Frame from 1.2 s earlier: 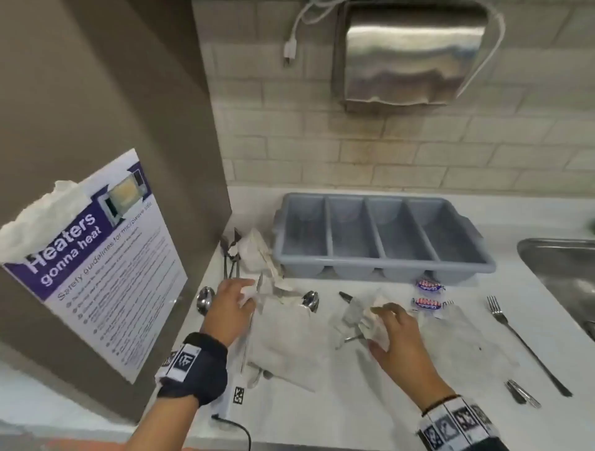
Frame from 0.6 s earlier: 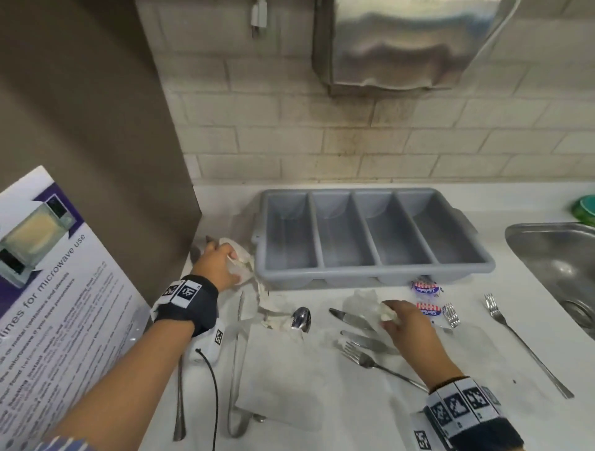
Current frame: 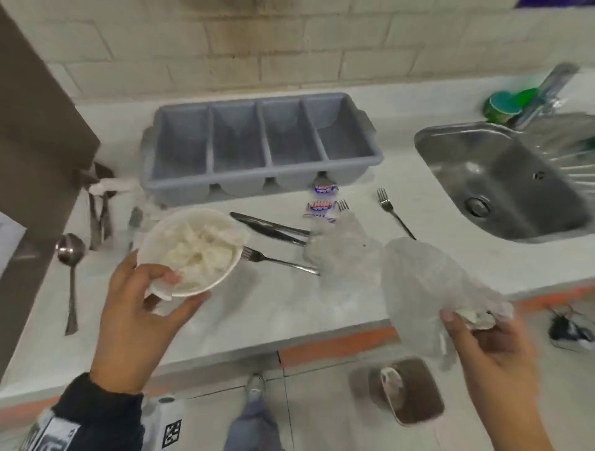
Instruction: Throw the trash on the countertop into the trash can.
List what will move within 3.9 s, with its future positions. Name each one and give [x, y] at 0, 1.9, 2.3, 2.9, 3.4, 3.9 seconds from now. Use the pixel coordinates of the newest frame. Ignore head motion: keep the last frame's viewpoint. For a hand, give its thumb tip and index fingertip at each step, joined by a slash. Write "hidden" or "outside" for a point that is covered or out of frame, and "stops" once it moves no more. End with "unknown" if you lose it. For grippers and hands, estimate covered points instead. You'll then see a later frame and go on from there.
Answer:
translucent plastic sheet: [430, 290] [451, 400] hidden hidden hidden hidden
crumpled clear plastic bag: [342, 253] [342, 253] [342, 253] [316, 240] [306, 196] [329, 184]
purple candy wrapper: [321, 207] [321, 207] [321, 207] [321, 207] [328, 216] [340, 229]
white paper napkin: [167, 270] [167, 270] [167, 270] [162, 253] [175, 266] [123, 178]

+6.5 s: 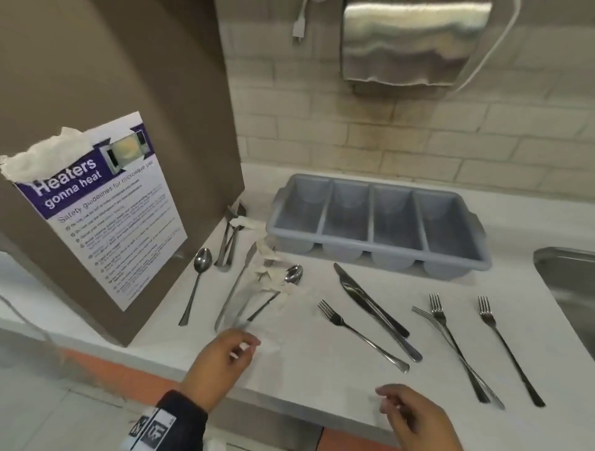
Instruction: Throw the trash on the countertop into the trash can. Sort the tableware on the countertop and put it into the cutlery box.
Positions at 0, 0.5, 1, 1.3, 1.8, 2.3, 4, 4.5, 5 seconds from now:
small clear plastic wrapper: [253, 312] [249, 309] [214, 270] [255, 218] [255, 216] [416, 447] hidden hidden hidden
crumpled white tissue: [273, 280] [273, 280] [266, 286] [273, 282] [323, 274] outside outside outside hidden
small tissue scrap: [244, 222] [244, 222] [244, 222] [247, 214] [248, 213] [426, 430] hidden hidden hidden

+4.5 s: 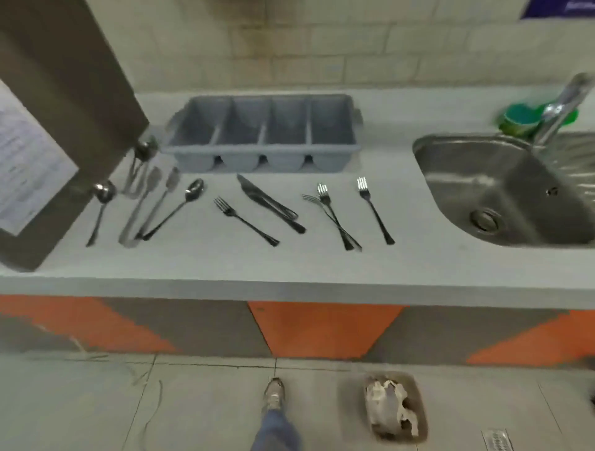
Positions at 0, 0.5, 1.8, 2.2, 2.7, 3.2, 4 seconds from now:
metal spoon: [175, 208] [175, 208] [200, 113] [210, 134] [213, 141] stops
long metal tongs: [149, 206] [149, 206] [149, 206] [149, 206] [152, 192] [157, 198] [280, 99]
table knife: [268, 197] [268, 197] [268, 197] [252, 187] [259, 192] [278, 139] [328, 134]
metal fork: [246, 221] [246, 221] [248, 136] [251, 142] stops
right hand: outside [262, 274]/[241, 261] [245, 133]/[239, 125] [260, 199]/[263, 197] [271, 211]/[269, 216] [276, 157]/[274, 155] [336, 137]/[327, 134]

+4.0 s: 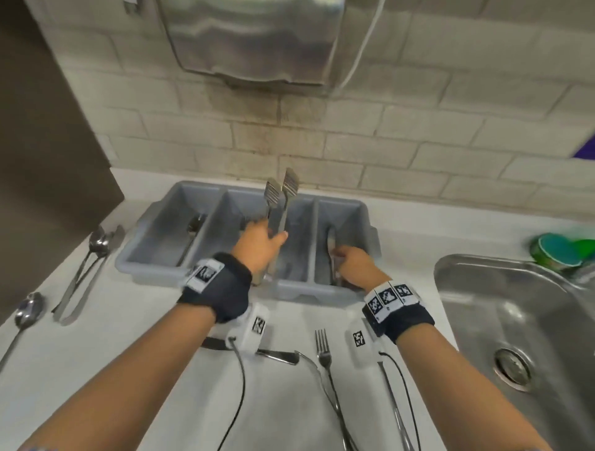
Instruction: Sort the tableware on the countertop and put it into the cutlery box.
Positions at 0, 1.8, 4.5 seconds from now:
long metal tongs: [276, 223] [278, 241] [278, 241]

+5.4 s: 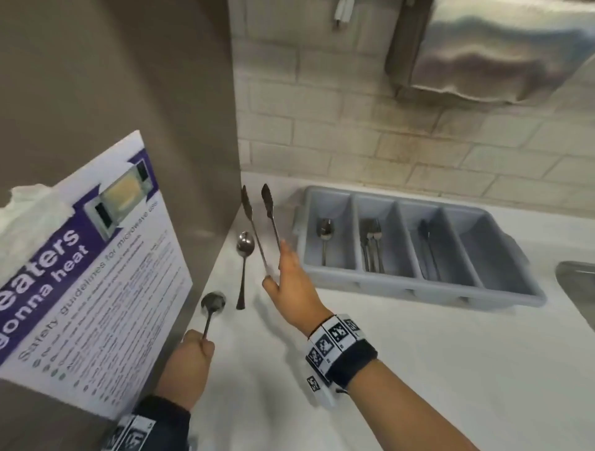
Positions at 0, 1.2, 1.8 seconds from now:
large metal spoon: [209, 316] [330, 235] [330, 235]
metal spoon: [244, 267] [247, 259] [251, 214]
short metal tongs: [264, 232] [426, 246] [435, 251]
left hand: [207, 338]/[205, 344] [254, 291]/[239, 281] [254, 246]/[251, 249]
right hand: [265, 276]/[281, 239] [420, 265]/[427, 259] [445, 354]/[439, 337]

